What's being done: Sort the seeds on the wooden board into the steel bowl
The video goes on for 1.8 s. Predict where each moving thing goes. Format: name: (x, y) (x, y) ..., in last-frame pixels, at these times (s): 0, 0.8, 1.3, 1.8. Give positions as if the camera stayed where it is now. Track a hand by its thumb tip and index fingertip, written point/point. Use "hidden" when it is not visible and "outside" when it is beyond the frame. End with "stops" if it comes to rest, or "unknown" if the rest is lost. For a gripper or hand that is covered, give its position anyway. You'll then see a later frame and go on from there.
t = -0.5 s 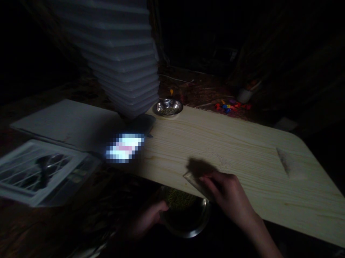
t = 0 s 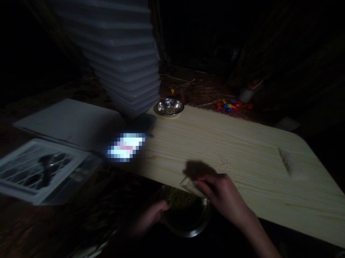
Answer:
clear plastic scraper: (191, 187) (201, 190) (250, 180) (229, 174)
left hand: (170, 205)/(174, 199) (171, 205)/(175, 203) (173, 206)/(174, 206) unknown
right hand: (197, 181)/(193, 185) (209, 191)/(204, 195) (256, 178)/(250, 179) (237, 171)/(231, 172)

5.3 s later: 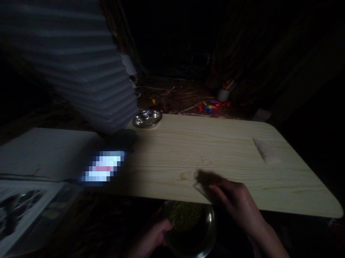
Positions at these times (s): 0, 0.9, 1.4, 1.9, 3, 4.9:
clear plastic scraper: (204, 189) (204, 188) (209, 182) (203, 189) (201, 185) (286, 184)
right hand: (213, 187)/(209, 192) (212, 187)/(209, 191) (214, 179)/(210, 180) (213, 189)/(209, 192) (207, 184)/(205, 187) (280, 179)/(277, 179)

